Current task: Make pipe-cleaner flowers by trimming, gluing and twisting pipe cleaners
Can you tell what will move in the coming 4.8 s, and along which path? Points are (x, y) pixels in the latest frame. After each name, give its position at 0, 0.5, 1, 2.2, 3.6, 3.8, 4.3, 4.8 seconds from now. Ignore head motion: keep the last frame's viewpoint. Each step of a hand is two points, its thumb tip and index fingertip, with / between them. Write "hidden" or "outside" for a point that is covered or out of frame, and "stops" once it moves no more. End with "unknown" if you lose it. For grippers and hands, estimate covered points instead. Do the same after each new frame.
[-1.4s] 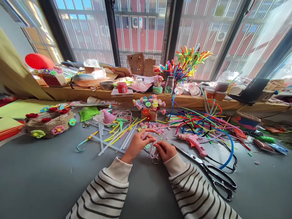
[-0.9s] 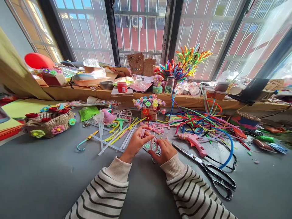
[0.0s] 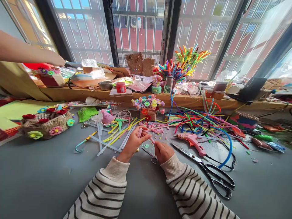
folded pink pipe cleaner: (149, 136) (150, 136) (153, 131) (155, 141) (151, 134) (151, 134) (152, 134) (153, 136)
long pale pink-purple pipe cleaner: hidden hidden (163, 158) (163, 158) (169, 164) (168, 164) (160, 167) (143, 162)
left hand: (151, 135)/(147, 130) (149, 132)/(148, 132) (147, 130)/(147, 136) (154, 141)/(156, 139) (154, 138)/(154, 135) (155, 140)/(154, 134) (156, 141)/(155, 134) (157, 143)/(156, 135)
right hand: (156, 145)/(152, 144) (158, 141)/(155, 145) (163, 139)/(160, 138) (163, 140)/(165, 136) (165, 155)/(166, 155) (165, 154)/(167, 155) (157, 147)/(160, 148) (156, 147)/(159, 147)

